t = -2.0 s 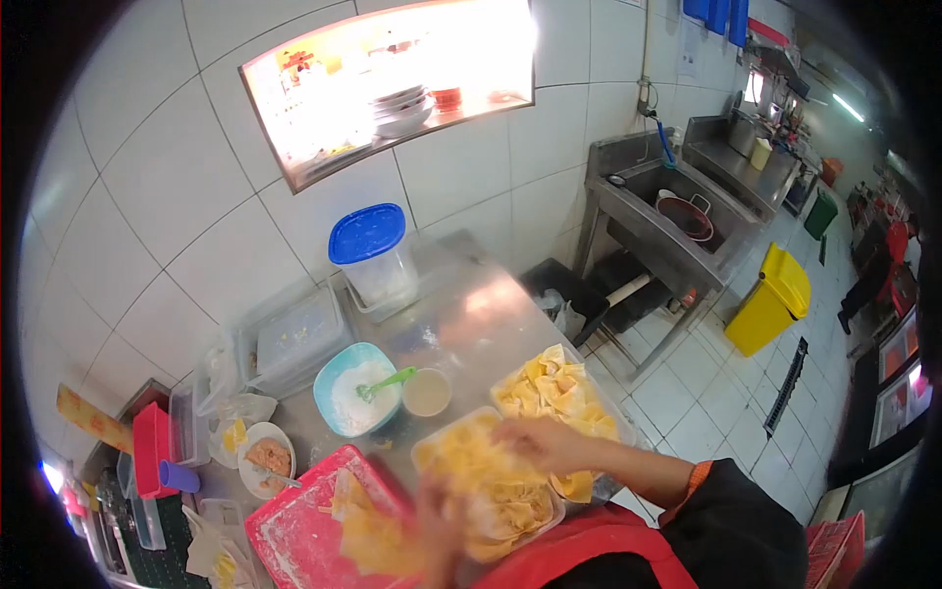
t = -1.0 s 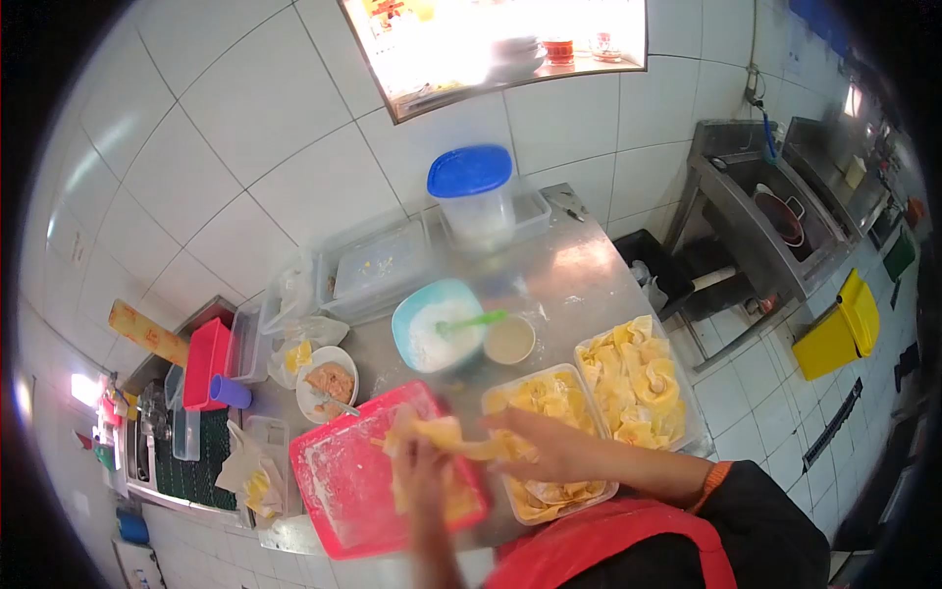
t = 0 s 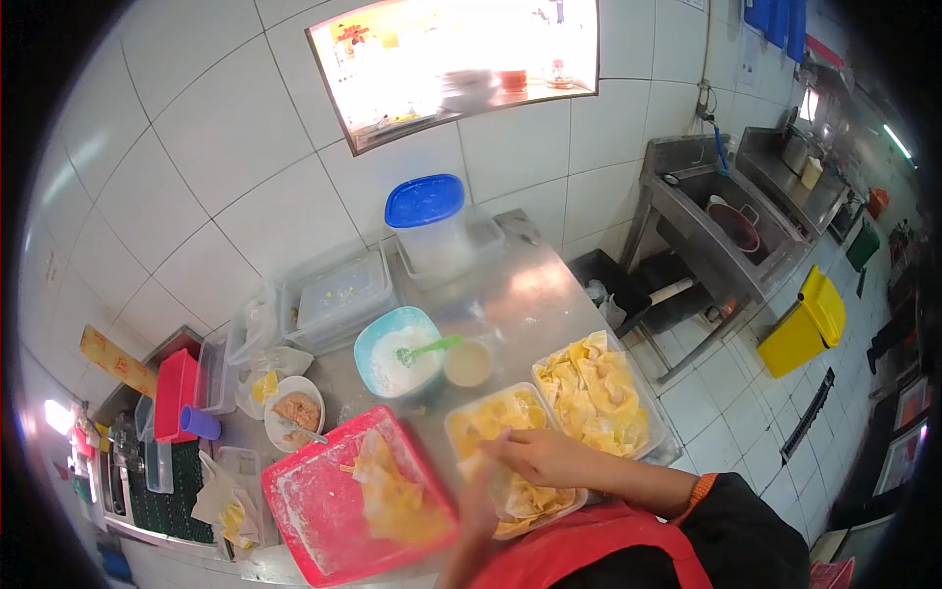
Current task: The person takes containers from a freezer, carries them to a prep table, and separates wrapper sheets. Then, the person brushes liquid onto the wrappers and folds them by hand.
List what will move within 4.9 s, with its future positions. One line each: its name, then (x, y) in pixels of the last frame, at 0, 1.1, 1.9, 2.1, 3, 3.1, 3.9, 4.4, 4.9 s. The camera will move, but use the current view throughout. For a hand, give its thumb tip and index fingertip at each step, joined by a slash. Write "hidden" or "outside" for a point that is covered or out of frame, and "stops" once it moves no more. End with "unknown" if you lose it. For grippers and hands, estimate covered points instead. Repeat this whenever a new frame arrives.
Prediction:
yellow wonton: (486, 459) (543, 459) (588, 389) hidden hidden hidden hidden hidden hidden
yellow wonton: hidden hidden (378, 468) (383, 467) (437, 454) (434, 455) (464, 456) (495, 458) (604, 436)
left hand: (483, 458)/(503, 439) (508, 471)/(477, 432) (388, 497)/(382, 494) (384, 481)/(385, 479) (437, 452)/(444, 437) (436, 453)/(437, 439) (483, 451)/(482, 439) (503, 456)/(499, 442) (571, 470)/(557, 439)
right hand: (514, 466)/(484, 440) (571, 437)/(557, 422) (587, 400)/(577, 371) (493, 468)/(477, 438) (471, 385)/(482, 371) (470, 382)/(481, 372) (489, 456)/(470, 428) (534, 459)/(512, 427) (614, 442)/(605, 422)

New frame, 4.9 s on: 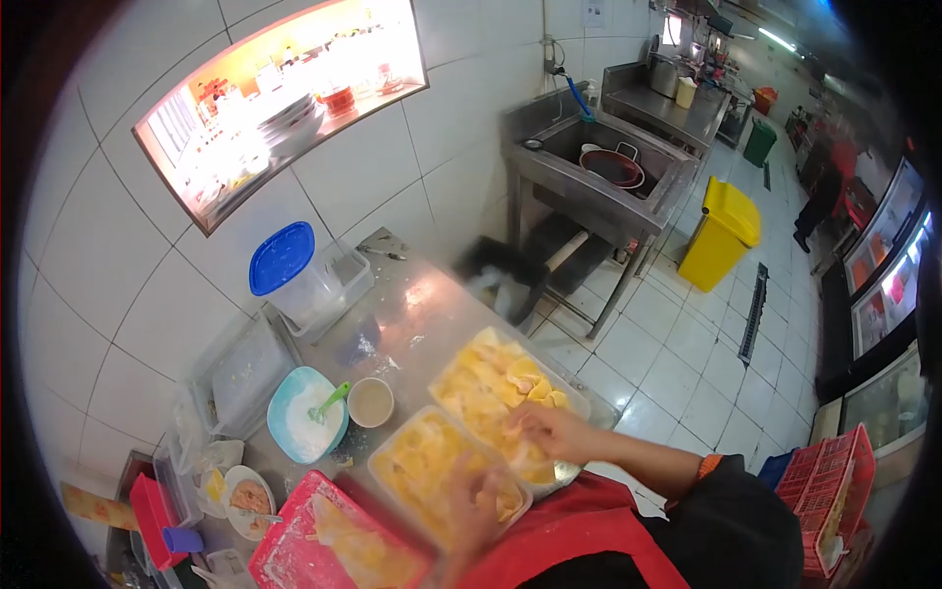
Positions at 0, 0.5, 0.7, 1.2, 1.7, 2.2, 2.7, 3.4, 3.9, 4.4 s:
green long-handled plastic spoon: (330, 402) (330, 402) (330, 402) (328, 400) (324, 407) (359, 363) (454, 402) (418, 471) (314, 409) (437, 353)
yellow wonton: (515, 439) (551, 422) (534, 406) hidden hidden hidden hidden hidden hidden hidden
left hand: (496, 481)/(472, 455) (536, 468)/(539, 454) (536, 459)/(540, 444) (443, 492)/(437, 477) (392, 575)/(380, 572) (397, 579)/(380, 573) (397, 575)/(383, 571) (396, 574)/(382, 569) (396, 575)/(382, 571) (383, 567)/(377, 565)
right hand: (526, 443)/(509, 426) (554, 421)/(537, 400) (553, 412)/(535, 395) (348, 400)/(348, 378) (301, 401)/(313, 411) (374, 322)/(364, 348) (473, 357)/(466, 390) (391, 450)/(403, 461) (292, 400)/(305, 405) (451, 298)/(450, 326)

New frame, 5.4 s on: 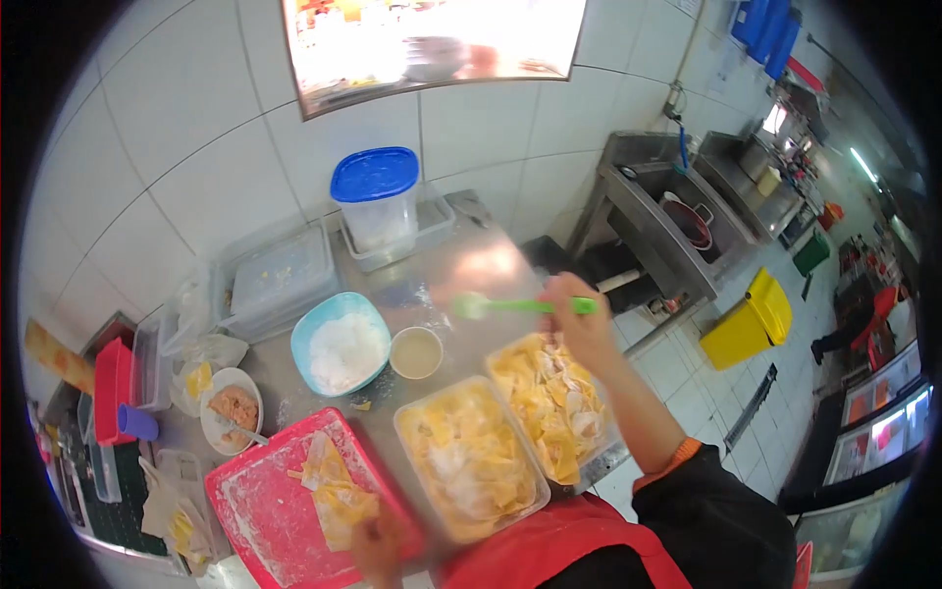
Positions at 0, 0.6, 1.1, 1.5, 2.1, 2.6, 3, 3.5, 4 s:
green long-handled plastic spoon: (523, 306) (400, 315) (618, 343) (634, 387) (529, 325) (365, 350) (595, 334) (593, 380) (539, 347)
right hand: (544, 292)/(535, 312) (437, 283)/(427, 300) (663, 316)/(644, 335) (675, 340)/(662, 367) (546, 303)/(537, 321) (376, 317)/(375, 333) (625, 293)/(612, 317) (614, 334)/(605, 362) (581, 305)/(571, 331)

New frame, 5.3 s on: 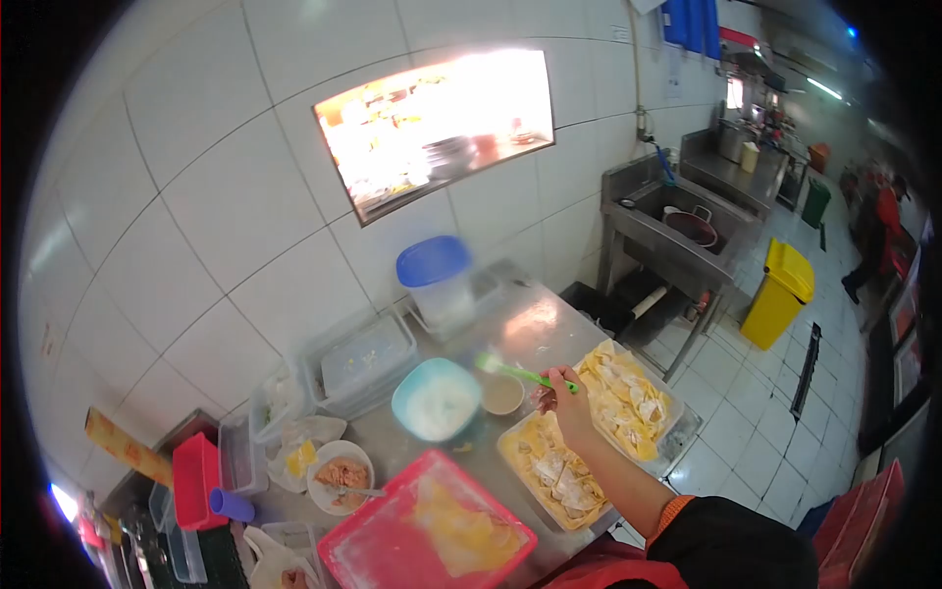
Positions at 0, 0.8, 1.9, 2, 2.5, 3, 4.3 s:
green long-handled plastic spoon: (527, 375) (630, 451) (719, 550) (739, 535) (731, 527) (737, 516) (457, 390)
left hand: (301, 570)/(291, 567) (510, 471)/(517, 459) (698, 518)/(707, 528) (699, 516)/(712, 531) (690, 507)/(712, 516) (679, 495)/(703, 506) (330, 568)/(330, 550)
right hand: (555, 371)/(544, 378) (671, 432)/(641, 456) (761, 537)/(751, 542) (764, 530)/(752, 537) (771, 513)/(757, 524) (770, 508)/(758, 518) (469, 383)/(466, 393)

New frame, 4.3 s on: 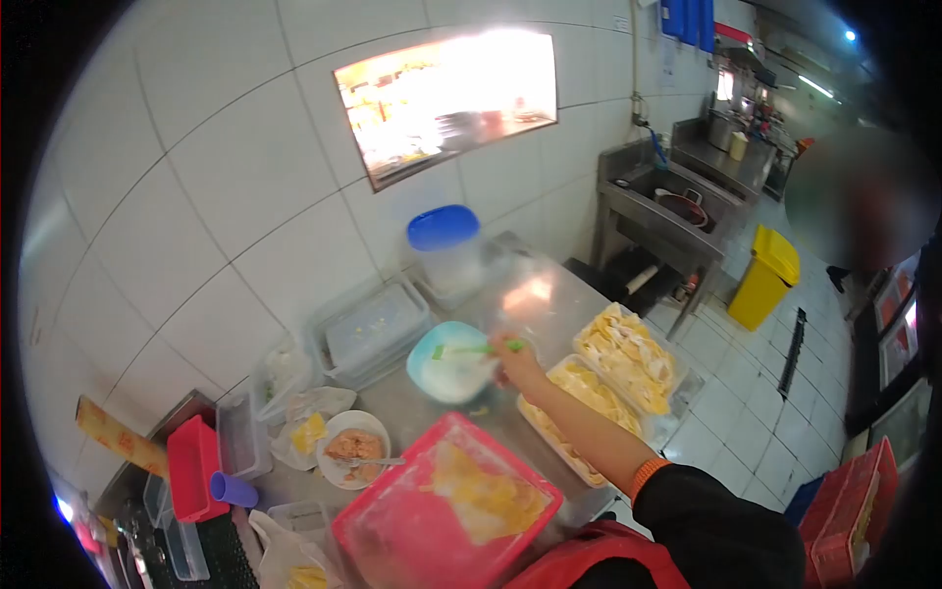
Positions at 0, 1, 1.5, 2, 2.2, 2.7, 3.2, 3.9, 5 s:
green long-handled plastic spoon: (477, 349) (489, 404) (494, 357) (470, 382) (470, 382) (470, 382) (470, 382) (470, 382) (483, 368)
yellow wonton: hidden hidden (448, 463) (448, 463) (444, 465) (450, 488) (472, 447) (447, 479) (455, 479)
left hand: (353, 545)/(350, 526) (410, 450)/(429, 432) (390, 480)/(406, 460) (416, 505)/(422, 492) (419, 501)/(422, 487) (408, 490)/(444, 467) (417, 483)/(454, 457) (436, 481)/(459, 467) (423, 485)/(438, 468)
right hand: (497, 336)/(492, 347) (518, 358)/(512, 376) (504, 343)/(501, 352) (463, 469)/(465, 452) (457, 468)/(458, 454) (457, 487)/(445, 477) (483, 452)/(479, 436) (462, 469)/(456, 458) (500, 355)/(493, 361)

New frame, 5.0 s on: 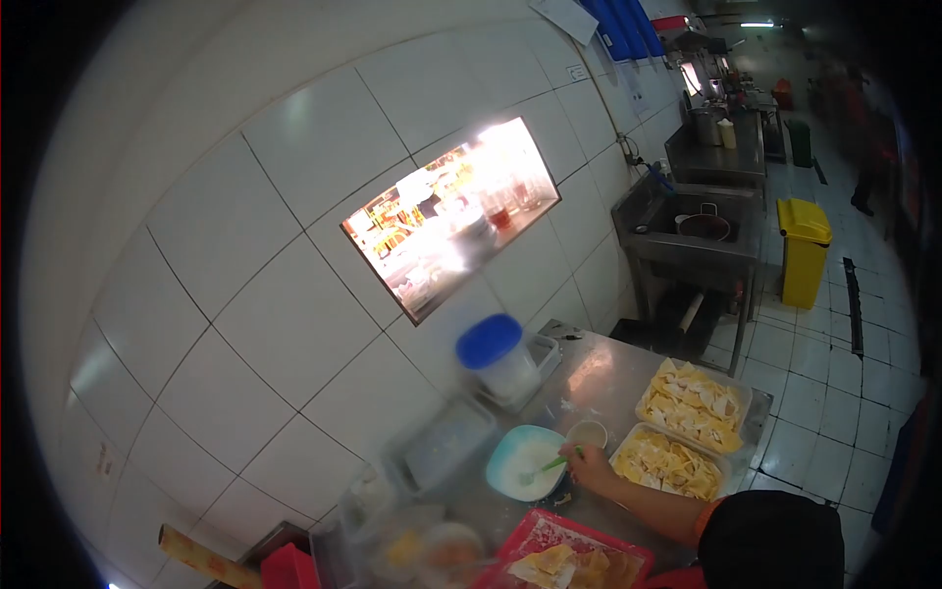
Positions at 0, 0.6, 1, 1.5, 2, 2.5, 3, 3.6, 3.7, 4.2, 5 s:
green long-handled plastic spoon: (555, 462) (562, 548) (546, 459) (557, 464) stops
yellow wonton: (543, 567) (540, 568) (534, 575) (527, 581) (528, 578) (528, 549) (537, 555) (572, 561) (591, 562) (660, 538) (647, 393)
left hand: (516, 577)/(529, 560) (517, 578)/(530, 562) (549, 570)/(542, 558) (537, 566)/(538, 554) (537, 563)/(538, 553) (549, 547)/(544, 539) (559, 558)/(550, 547) (566, 561)/(565, 546) (591, 565)/(582, 546) (648, 549)/(627, 526) (572, 583)/(541, 583)
right hand: (565, 448)/(562, 454) (555, 525)/(564, 531) (563, 438)/(557, 452) (574, 443)/(583, 432) (578, 438)/(584, 434) (562, 545)/(544, 534) (566, 548)/(551, 525) (589, 548)/(576, 522) (603, 555)/(587, 531) (656, 527)/(645, 517) (659, 384)/(648, 374)

